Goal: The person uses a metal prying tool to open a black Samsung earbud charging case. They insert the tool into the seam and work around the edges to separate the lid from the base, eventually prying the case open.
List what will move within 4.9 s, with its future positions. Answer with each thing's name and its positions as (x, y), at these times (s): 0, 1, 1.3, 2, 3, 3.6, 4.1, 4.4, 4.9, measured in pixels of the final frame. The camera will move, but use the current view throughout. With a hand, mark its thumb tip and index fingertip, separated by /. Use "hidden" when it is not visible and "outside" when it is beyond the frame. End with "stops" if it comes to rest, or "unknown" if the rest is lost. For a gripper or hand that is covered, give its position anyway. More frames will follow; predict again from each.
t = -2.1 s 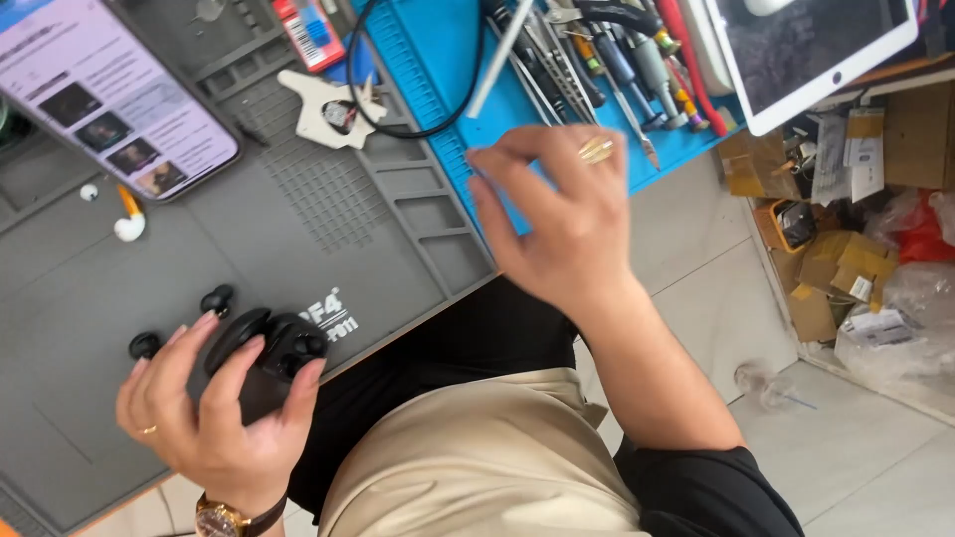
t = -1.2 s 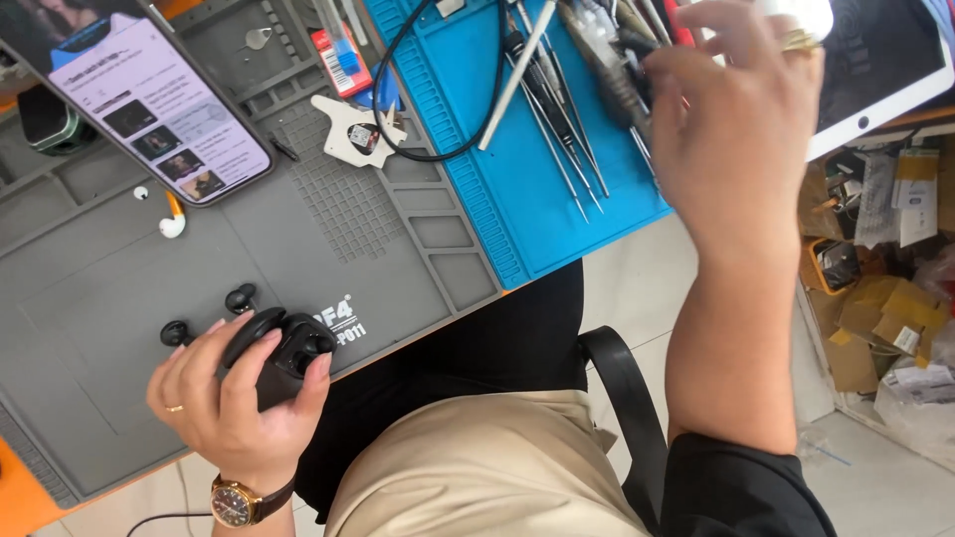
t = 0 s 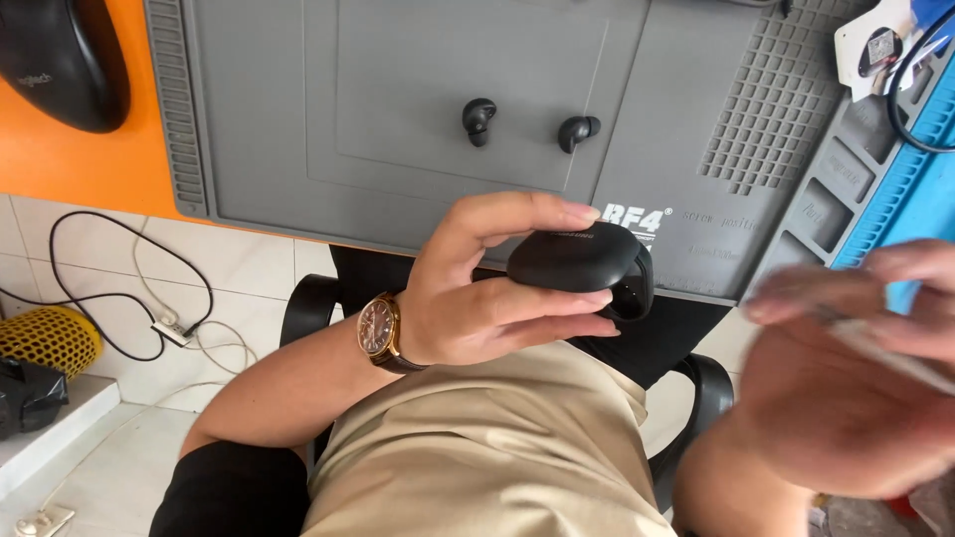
black Samsung earbud charging case: (582, 268) (517, 285) (520, 284) (524, 260) (528, 266) (529, 265) (519, 260) (530, 262) (545, 247)
silver-handled precision knife: (892, 355) (655, 390) (653, 382) (673, 347) (645, 387) (650, 380) (863, 360) outside outside
left hand: (611, 318)/(598, 293) (543, 304)/(514, 285) (549, 306)/(516, 282) (550, 306)/(520, 260) (540, 300)/(518, 260) (539, 299)/(515, 265) (535, 297)/(516, 249) (549, 297)/(514, 258) (565, 290)/(524, 247)
right hand: outside/(897, 341) (600, 337)/(618, 334) (599, 326)/(617, 322) (585, 290)/(605, 280) (574, 304)/(581, 308) (581, 301)/(581, 302) (889, 272)/(803, 274) unknown

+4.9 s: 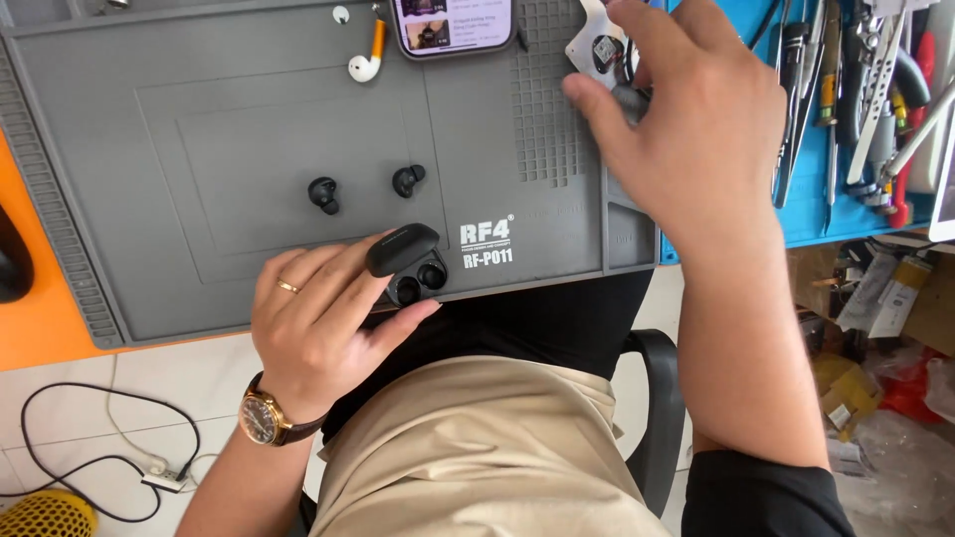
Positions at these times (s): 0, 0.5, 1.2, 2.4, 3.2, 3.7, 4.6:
black Samsung earbud charging case: (407, 264) (413, 255) (409, 257) (399, 315) (388, 311) (394, 307) (389, 316)
flat metal prying tool with sticker: (600, 49) (667, 14) (560, 226) (535, 265) (513, 287) (488, 299) (423, 302)
left hand: (434, 294)/(393, 270) (434, 284)/(397, 253) (433, 288)/(389, 256) (441, 329)/(390, 310) (418, 339)/(379, 309) (421, 329)/(389, 301) (408, 334)/(390, 321)
right hand: (581, 83)/(617, 22) outside/(709, 26) (520, 219)/(526, 200) (529, 273)/(505, 206) (473, 278)/(485, 273) (465, 294)/(473, 300) (423, 317)/(433, 309)

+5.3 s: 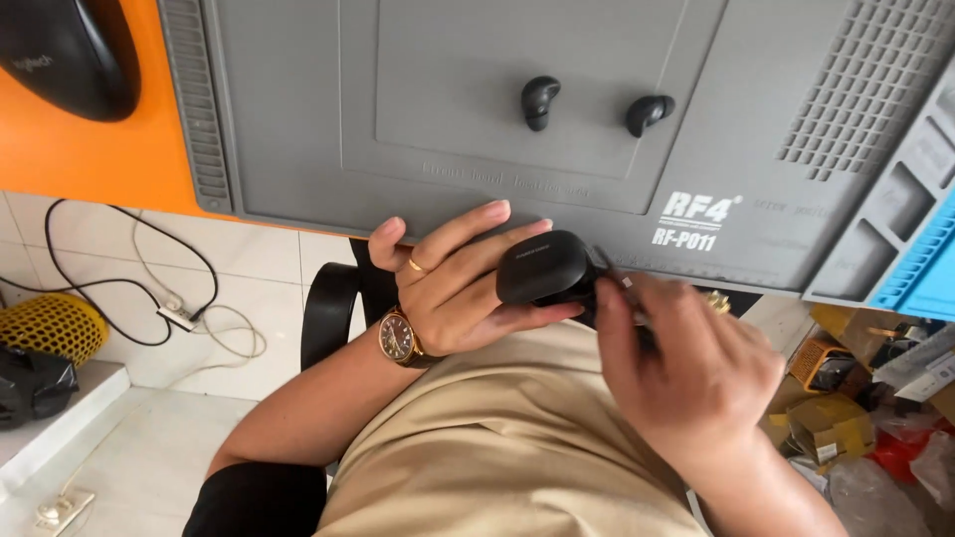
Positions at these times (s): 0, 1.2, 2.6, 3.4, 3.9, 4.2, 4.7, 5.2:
black Samsung earbud charging case: (546, 272) (548, 269) (543, 269) (541, 271) (516, 260) (475, 227) (533, 266) (620, 250)
flat metal prying tool with sticker: (618, 279) (603, 280) (750, 231) (792, 209) (792, 209) (792, 209) (778, 230) (806, 259)
left hand: (580, 307)/(541, 257) (581, 306)/(550, 252) (580, 302)/(535, 264) (580, 297)/(534, 265) (549, 288)/(511, 242) (503, 246)/(467, 196) (572, 290)/(534, 240) (656, 304)/(613, 253)
right hand: (610, 282)/(628, 292) (597, 279)/(616, 276) (733, 224)/(767, 185) unknown

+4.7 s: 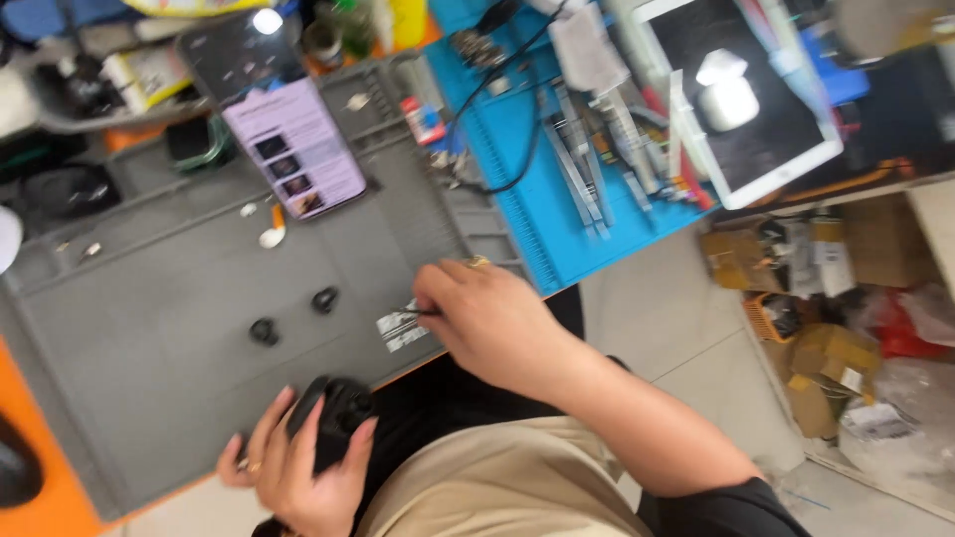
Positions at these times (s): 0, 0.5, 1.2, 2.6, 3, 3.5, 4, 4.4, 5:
black Samsung earbud charging case: (331, 419) (363, 375) (355, 377) (343, 401) (354, 400) (348, 401) stops
flat metal prying tool with sticker: (418, 312) (454, 312) (465, 301) (447, 332) (391, 368) (371, 369) (355, 381) (340, 384) (343, 395)
left hand: (368, 416)/(325, 403) (406, 389)/(357, 380) (401, 400)/(350, 371) (348, 384)/(337, 387) (371, 395)/(345, 393) (363, 391)/(336, 372) (363, 396)/(336, 385) (362, 388)/(347, 394) (346, 397)/(343, 408)
right hand: (424, 318)/(435, 307) (455, 312)/(461, 305) (468, 306)/(455, 273) (444, 328)/(427, 300) (383, 365)/(391, 360) (369, 357)/(372, 357) (351, 358)/(354, 363) (344, 362)/(347, 368) (342, 376)/(352, 377)

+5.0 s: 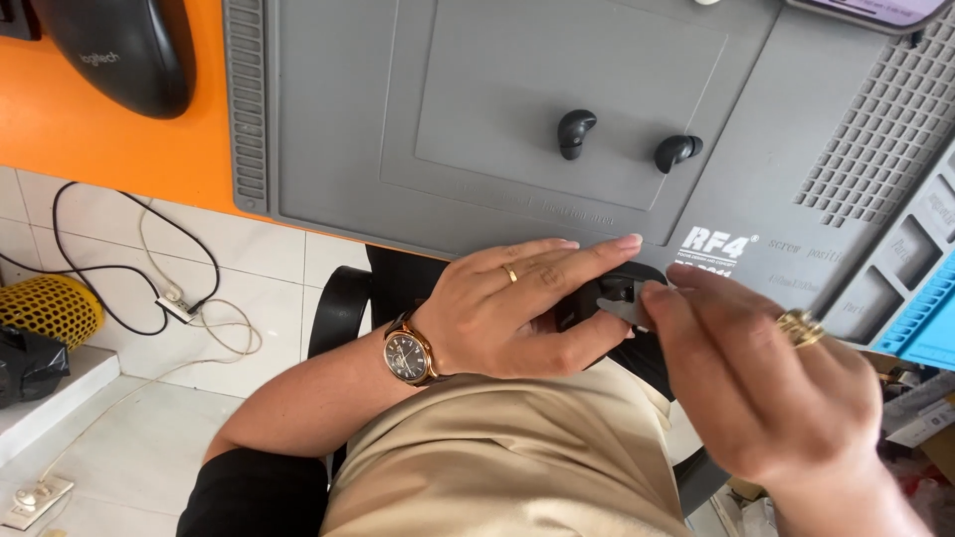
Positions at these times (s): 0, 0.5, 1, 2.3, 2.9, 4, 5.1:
black Samsung earbud charging case: (612, 306) (602, 310) (602, 309) (752, 332) (687, 387) (700, 384) (675, 427)
flat metal prying tool with sticker: (633, 306) (665, 282) (665, 276) (850, 361) (831, 391) (772, 426) (723, 447)
left hand: (616, 300)/(616, 317) (623, 306)/(623, 322) (619, 317)/(614, 298) (734, 381)/(696, 298) (738, 382)/(714, 309) (688, 356)/(739, 338) (658, 379)/(722, 385)
right hand: (659, 288)/(660, 294) (674, 267)/(672, 282) (671, 267)/(675, 277) (829, 369)/(799, 347) (795, 380)/(824, 372) (748, 422)/(773, 414) (690, 429)/(727, 417)

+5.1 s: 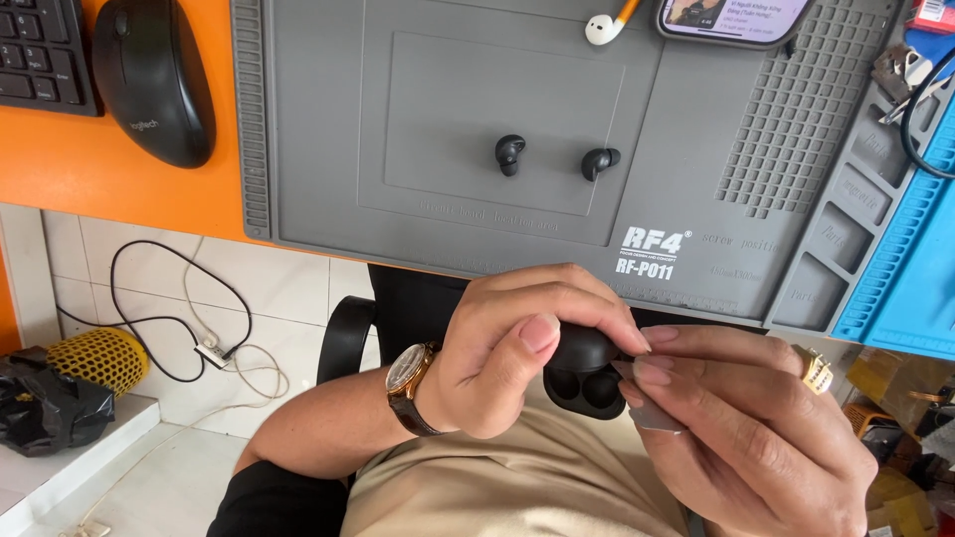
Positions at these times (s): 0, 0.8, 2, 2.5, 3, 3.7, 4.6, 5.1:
black Samsung earbud charging case: (582, 368) (573, 359) (576, 355) (576, 370) (571, 335) (574, 376) (594, 363) (604, 356)
flat metal prying tool with sticker: (651, 403) (628, 396) (641, 344) (644, 359) (720, 371) (635, 419) (617, 407) (616, 407)
left hand: (549, 318)/(634, 340) (525, 321)/(618, 338) (541, 293)/(620, 315) (543, 308)/(621, 329) (528, 288)/(581, 233) (593, 420)/(641, 236) (606, 399)/(653, 239) (603, 383)/(664, 249)
right hand: (626, 391)/(650, 373) (616, 361)/(629, 364) (621, 335)/(627, 331) (621, 354)/(626, 346) (688, 366)/(706, 356) (651, 433)/(643, 398) (629, 402)/(621, 390) (623, 389)/(626, 386)

